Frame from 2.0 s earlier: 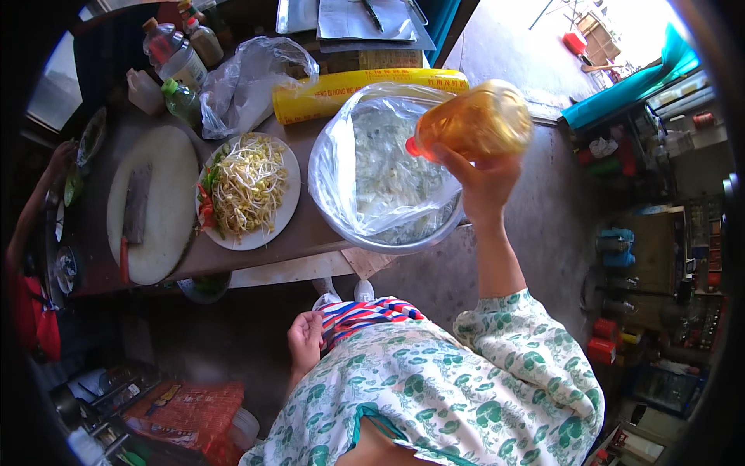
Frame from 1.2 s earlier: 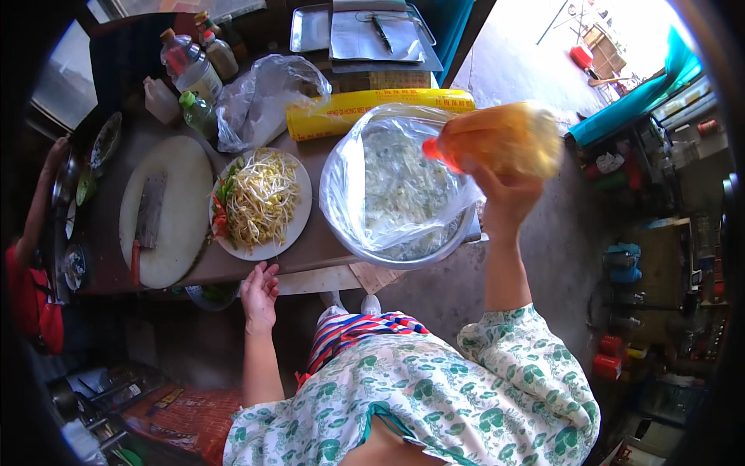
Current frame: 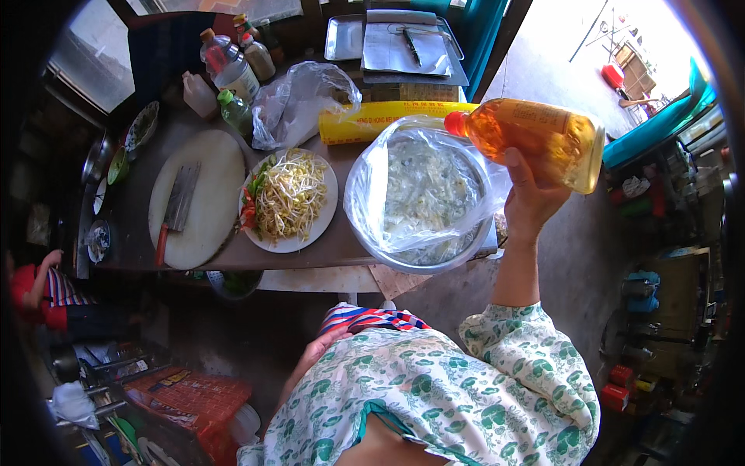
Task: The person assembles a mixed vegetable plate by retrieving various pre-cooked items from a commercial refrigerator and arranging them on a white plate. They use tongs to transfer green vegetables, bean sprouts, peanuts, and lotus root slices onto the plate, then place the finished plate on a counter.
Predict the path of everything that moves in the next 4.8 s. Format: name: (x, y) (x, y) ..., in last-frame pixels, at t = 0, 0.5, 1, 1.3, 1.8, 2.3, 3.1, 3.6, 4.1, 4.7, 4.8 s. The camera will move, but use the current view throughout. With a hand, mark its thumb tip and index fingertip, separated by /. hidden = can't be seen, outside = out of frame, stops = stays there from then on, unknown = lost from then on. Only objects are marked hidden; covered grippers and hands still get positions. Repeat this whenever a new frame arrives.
amber oil bottle with red cap: (531, 140) (483, 136) (196, 131) (188, 109) (178, 108) stops
round white cutting board: (197, 199) (197, 199) (197, 199) (197, 199) (196, 200) (201, 220) (201, 347) (303, 336) (333, 287) (317, 289) (317, 289)
cleaver with red handle: (178, 206) (178, 206) (178, 206) (178, 206) (178, 206) (178, 218) (188, 361) (292, 338) (306, 277) hidden hidden
left hand: (334, 342)/(346, 327) (270, 298)/(284, 294) (206, 266)/(217, 269) (201, 276)/(208, 281) (201, 272)/(207, 276) (189, 288)/(191, 283) (226, 425)/(217, 416) (283, 384)/(281, 381) (305, 301)/(299, 299) (263, 244)/(271, 240) (268, 233)/(270, 229)
right hand: (497, 152)/(529, 128) (516, 128)/(495, 119) (210, 115)/(194, 134) (202, 100)/(188, 112) (199, 133)/(213, 129) (210, 155)/(230, 142) (192, 287)/(209, 281) (356, 298)/(363, 307) (373, 240)/(383, 243) (342, 218)/(359, 201) (337, 217)/(345, 194)

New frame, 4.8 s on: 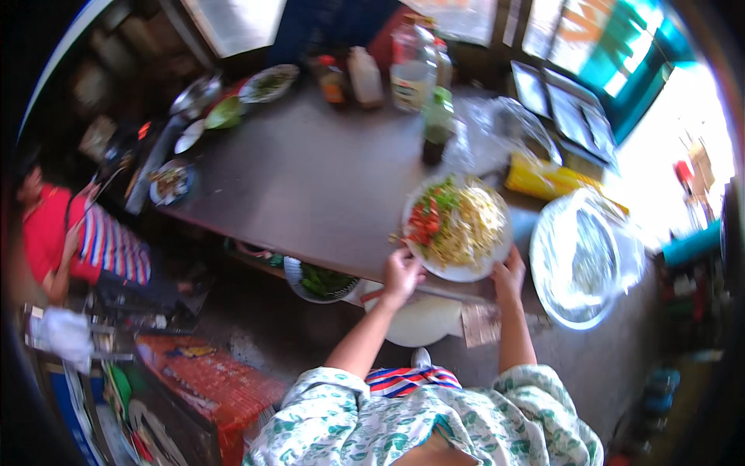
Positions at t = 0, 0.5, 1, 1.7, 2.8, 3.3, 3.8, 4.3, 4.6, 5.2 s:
white plate of bean sprouts and sliced peppers: (456, 227) (370, 194) (286, 164) (275, 148) (275, 148) (275, 148) (271, 153) (303, 139) stops
white paper napkin: hidden hidden hidden hidden (352, 133) (327, 126) stops
bean sprout and pepper scraps: hidden hidden hidden (344, 221) (344, 221) (305, 282) hidden hidden hidden hidden
clear plastic bag of soup: (585, 256) (585, 256) (585, 256) (585, 256) (585, 256) (585, 256) (585, 256) (585, 256) (583, 257) (624, 255)
left hand: (422, 256)/(421, 252) (338, 225)/(330, 215) (248, 174)/(251, 173) (446, 182)/(423, 166) (315, 282)/(319, 282) (313, 283)/(326, 278) (250, 147)/(253, 142) (402, 155)/(405, 144) (550, 264)/(582, 256) (638, 228)/(644, 230)
right hand: (493, 262)/(503, 241) (398, 228)/(408, 204) (309, 189)/(309, 176) (484, 310)/(484, 296) (368, 170)/(378, 138) (308, 292)/(301, 282) (402, 245)/(401, 237) (639, 277)/(651, 274) (624, 267)/(625, 272) (672, 241)/(674, 230)

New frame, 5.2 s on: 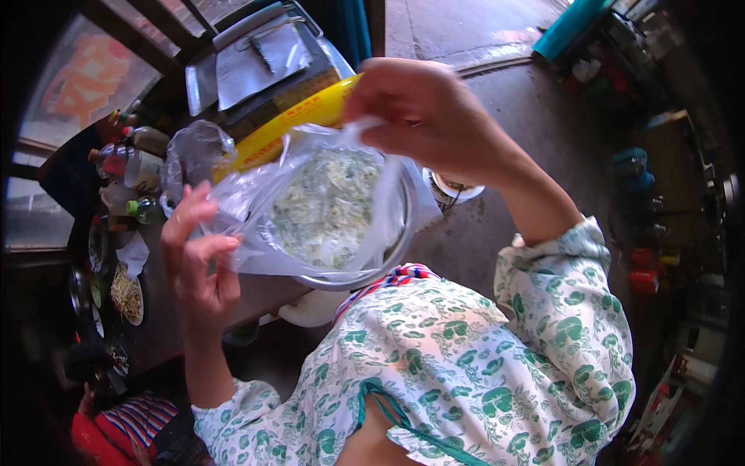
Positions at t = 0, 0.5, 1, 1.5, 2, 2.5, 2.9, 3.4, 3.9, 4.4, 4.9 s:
clear plastic bag of soup: (320, 204) (333, 231) (336, 224) (325, 220) (332, 212) (328, 212) (319, 208) (331, 212) (333, 201) (334, 213) (373, 215)
round metal basin: (340, 217) (340, 217) (340, 217) (340, 217) (340, 217) (340, 217) (340, 217) (340, 217) (340, 217) (335, 214) (372, 214)
left hand: (231, 233)/(226, 240) (290, 168)/(300, 147) (292, 211)/(300, 199) (286, 162)/(300, 181) (250, 161)/(259, 173) (330, 200)/(334, 206) (371, 205)/(334, 153) (320, 204)/(308, 171) (304, 186)/(310, 186) (256, 240)/(254, 234) (286, 237)/(290, 234)
right hand: (363, 134)/(350, 116) (287, 207)/(266, 175) (289, 160)/(290, 179) (316, 206)/(295, 200) (412, 257)/(410, 262) (349, 220)/(343, 215) (325, 231)/(320, 225) (334, 207)/(330, 199) (352, 219)/(344, 211) (399, 163)/(396, 161) (447, 168)/(441, 172)

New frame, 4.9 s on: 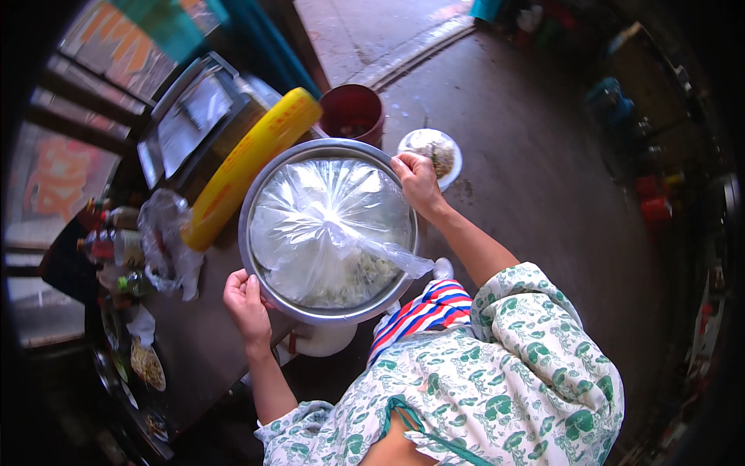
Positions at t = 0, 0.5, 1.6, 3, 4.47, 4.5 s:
clear plastic bag of soup: (329, 232) (521, 182) (448, 178) (429, 166) hidden hidden
round metal basin: (329, 231) (515, 185) (445, 191) (420, 183) stops
left hand: (251, 275)/(255, 272) (470, 214)/(462, 204) (425, 219)/(423, 219) (424, 215)/(422, 217) (466, 337)/(455, 338) (460, 342)/(449, 342)
right hand: (395, 161)/(392, 167) (556, 146)/(553, 148) (457, 157)/(458, 161) (423, 154)/(415, 145) (495, 249)/(488, 246) (486, 252)/(477, 249)

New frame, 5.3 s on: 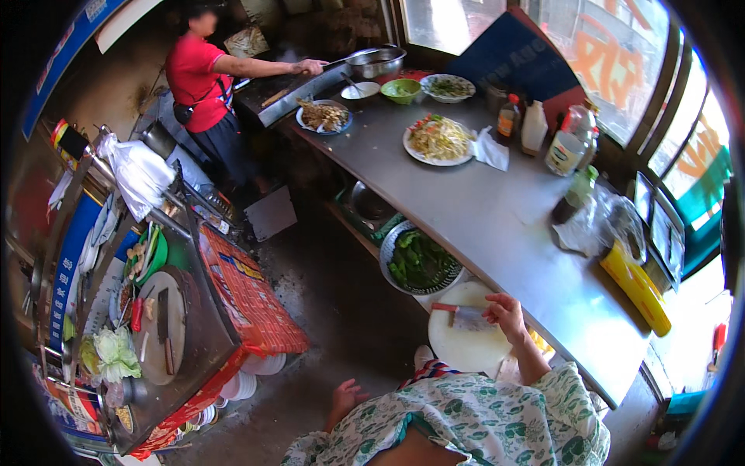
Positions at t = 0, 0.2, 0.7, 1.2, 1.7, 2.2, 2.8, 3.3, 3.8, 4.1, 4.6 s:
oval platter of whole fish: (324, 116) (324, 116) (324, 116) (319, 118) (328, 124) (349, 148) (452, 217) (542, 277) (557, 286) (563, 286) hidden
left hand: (357, 387)/(354, 378) (340, 347)/(338, 340) (310, 197)/(310, 198) (294, 129)/(297, 132) (306, 139)/(309, 138) (327, 163)/(323, 164) (424, 237)/(423, 237) (515, 302)/(512, 305) (543, 313)/(541, 317) (548, 324)/(540, 323) (345, 414)/(349, 413)
right hand: (493, 304)/(487, 298) (442, 257)/(435, 252) (366, 133)/(367, 135) (343, 128)/(346, 126) (350, 139)/(354, 144) (385, 175)/(385, 176) (504, 259)/(500, 256) (584, 328)/(582, 326) (603, 320)/(600, 325) (602, 291)/(600, 295) (431, 309)/(420, 309)

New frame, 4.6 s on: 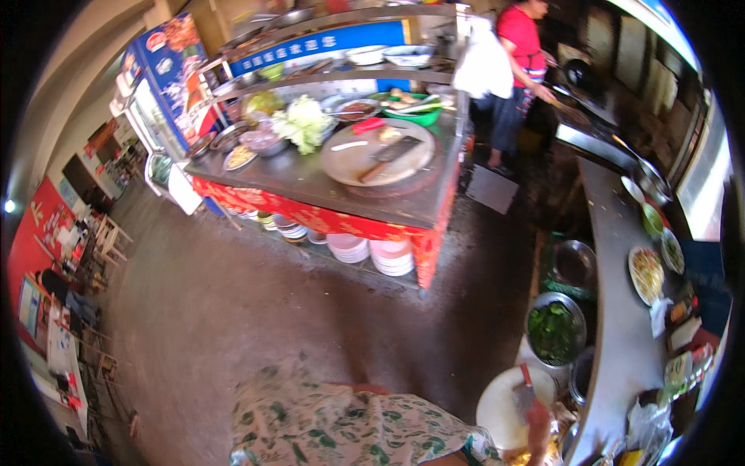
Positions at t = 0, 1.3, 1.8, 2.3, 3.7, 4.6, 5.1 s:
empty white plate: hidden hidden hidden (309, 270) (291, 172) stops
white plate of short yellow sprouts: (240, 156) (240, 156) (240, 156) (240, 156) (240, 156) (230, 194) (315, 234)
left hand: (397, 399)/(395, 400) (270, 352)/(272, 356) (250, 352)/(254, 357) (247, 333)/(250, 336) (223, 213)/(227, 214) (211, 211)/(216, 206) (271, 229)/(289, 226)
right hand: (543, 419)/(536, 409) (363, 276)/(361, 280) (359, 273)/(357, 273) (321, 275)/(319, 276) (249, 174)/(252, 177) (233, 215)/(235, 210) (303, 276)/(316, 266)

